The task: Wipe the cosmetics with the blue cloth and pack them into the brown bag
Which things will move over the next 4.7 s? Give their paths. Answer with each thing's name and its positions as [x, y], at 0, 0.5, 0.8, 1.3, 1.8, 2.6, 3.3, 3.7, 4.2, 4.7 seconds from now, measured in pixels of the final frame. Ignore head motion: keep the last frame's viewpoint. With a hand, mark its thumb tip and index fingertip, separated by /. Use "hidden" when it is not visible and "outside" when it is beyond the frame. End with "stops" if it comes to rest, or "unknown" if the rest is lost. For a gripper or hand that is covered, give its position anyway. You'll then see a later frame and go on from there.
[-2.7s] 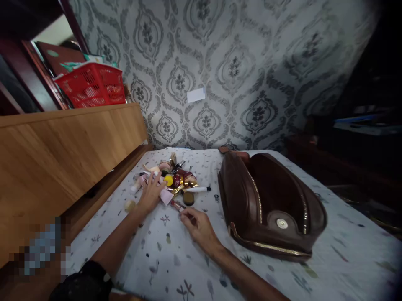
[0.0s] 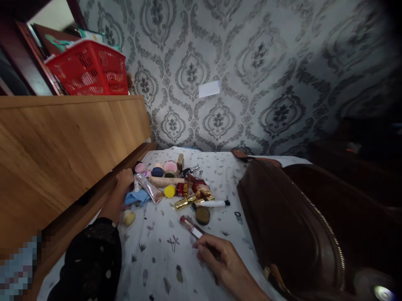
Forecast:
blue cloth: [136, 197] [136, 197] [136, 197] [137, 211] [138, 228] [152, 212] [163, 199] [186, 234] [191, 217] [170, 206]
red jar with rose-gold lid: [202, 190] [202, 190] [202, 190] [202, 190] [202, 190] [202, 190] [202, 190] [200, 190] [203, 181] [202, 192]
right hand: [195, 245]/[195, 255] [195, 244]/[194, 254] [194, 246]/[195, 255] [196, 252]/[194, 255] [200, 247]/[196, 251] [206, 241]/[196, 231] [203, 235]/[197, 227] [197, 191]/[198, 188] [197, 183]/[201, 177] [202, 189]/[207, 188]

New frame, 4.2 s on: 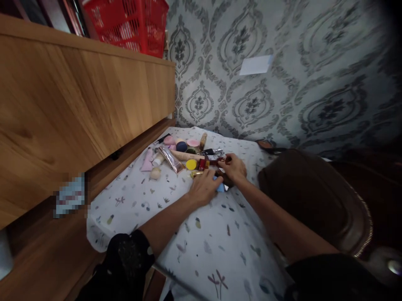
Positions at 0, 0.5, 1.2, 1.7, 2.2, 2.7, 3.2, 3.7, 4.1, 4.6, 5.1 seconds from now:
blue cloth: [219, 185] [204, 171] [213, 190] [205, 188] [203, 188] [202, 189] [205, 187] [201, 190] stops
red jar with rose-gold lid: [225, 162] [229, 168] [230, 197] [224, 193] [226, 194] [224, 195] [223, 199] [222, 198] [222, 202] stops
left hand: [216, 189]/[219, 182] [208, 169]/[206, 168] [224, 189]/[233, 188] [223, 178]/[224, 177] [223, 181]/[223, 181] [224, 180]/[223, 181] [229, 186]/[226, 185] [221, 181]/[220, 180] [229, 192]/[226, 190] [224, 189]/[221, 189] [224, 194]/[220, 188]
right hand: [220, 162]/[225, 157] [236, 163]/[236, 165] [223, 198]/[229, 186] [225, 200]/[230, 184] [227, 200]/[228, 188] [229, 198]/[230, 185] [227, 203]/[226, 187] [228, 204]/[226, 190] [226, 204]/[223, 189] [227, 207]/[224, 193] [225, 209]/[224, 191]

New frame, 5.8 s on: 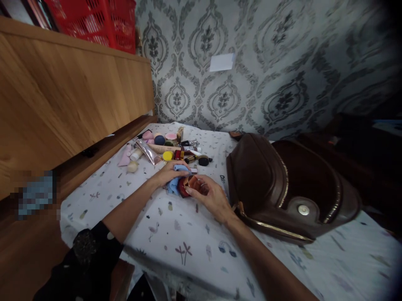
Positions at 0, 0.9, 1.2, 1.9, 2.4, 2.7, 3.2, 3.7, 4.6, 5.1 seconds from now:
red jar with rose-gold lid: [190, 186] [195, 184] [190, 183] [190, 186] [189, 186] [189, 185] [200, 176] stops
left hand: [191, 174]/[189, 171] [191, 174]/[190, 170] [189, 170]/[188, 167] [190, 173]/[189, 172] [191, 174]/[190, 171] [192, 171]/[190, 171] [194, 176]/[197, 170] [194, 179]/[195, 165] [197, 178]/[194, 171] [198, 177]/[194, 172]
right hand: [187, 187]/[189, 184] [190, 186]/[196, 178] [191, 189]/[192, 174] [187, 192]/[191, 179] [189, 193]/[190, 173] [187, 192]/[191, 175] [193, 184]/[203, 171] [197, 180]/[202, 173] [198, 181]/[207, 170] [200, 182]/[207, 168]

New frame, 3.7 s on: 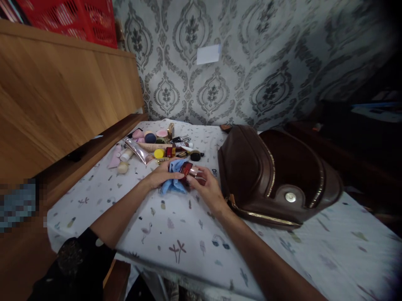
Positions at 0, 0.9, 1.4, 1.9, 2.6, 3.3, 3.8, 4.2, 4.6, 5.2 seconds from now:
blue cloth: [173, 180] [173, 182] [173, 182] [172, 181] [172, 180] [186, 180] [176, 176] [174, 178] [175, 176] [251, 182]
red jar with rose-gold lid: [192, 171] [192, 170] [192, 170] [193, 174] [194, 173] [198, 177] [192, 176] [191, 174] [193, 174] hidden
left hand: [184, 176]/[186, 161] [187, 175]/[185, 168] [188, 174]/[185, 168] [186, 171]/[186, 165] [187, 169]/[186, 164] [191, 184]/[199, 183] [181, 167]/[185, 164] [184, 162]/[183, 164] [187, 159]/[182, 155] [245, 183]/[283, 171]

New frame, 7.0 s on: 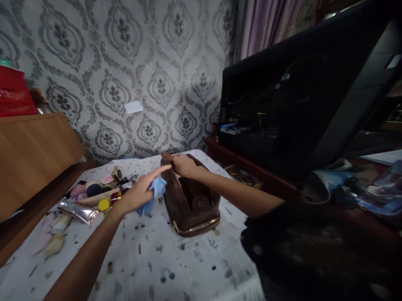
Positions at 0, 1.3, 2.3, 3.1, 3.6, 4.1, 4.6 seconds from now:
blue cloth: hidden [135, 197] [118, 215] [120, 217] [115, 225] [112, 233] [117, 218]
red jar with gold lid: [116, 197] [116, 197] [116, 197] [124, 204] [129, 209] [126, 214] [128, 215]
brown leather zip bag: [190, 196] [182, 193] stops
right hand: [172, 169]/[173, 163] [180, 164]/[178, 158] [124, 228]/[118, 227] [131, 223]/[123, 217] [128, 221]/[128, 202] [127, 225]/[125, 207] [128, 225]/[125, 209]

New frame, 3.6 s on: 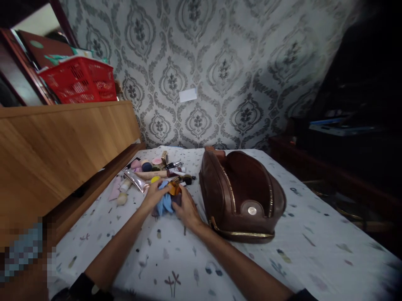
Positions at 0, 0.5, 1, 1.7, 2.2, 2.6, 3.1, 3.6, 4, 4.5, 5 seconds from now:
red jar with gold lid: [174, 191] [172, 196] [174, 197] [173, 198] [176, 198] [177, 199] stops
left hand: [169, 184]/[169, 183] [161, 212]/[163, 196] [170, 198]/[171, 185] [173, 201]/[170, 191] [173, 202]/[169, 200] [174, 203]/[170, 197] [176, 206]/[172, 198] [174, 205]/[166, 203] [175, 206]/[166, 204] [177, 209]/[169, 199] [174, 205]/[165, 205]
right hand: [174, 202]/[175, 185] [173, 205]/[173, 189] [174, 205]/[172, 191] [174, 207]/[172, 192] [173, 207]/[175, 193] [173, 207]/[174, 189] [173, 211]/[171, 199] [170, 211]/[173, 201] [171, 210]/[175, 201] stops

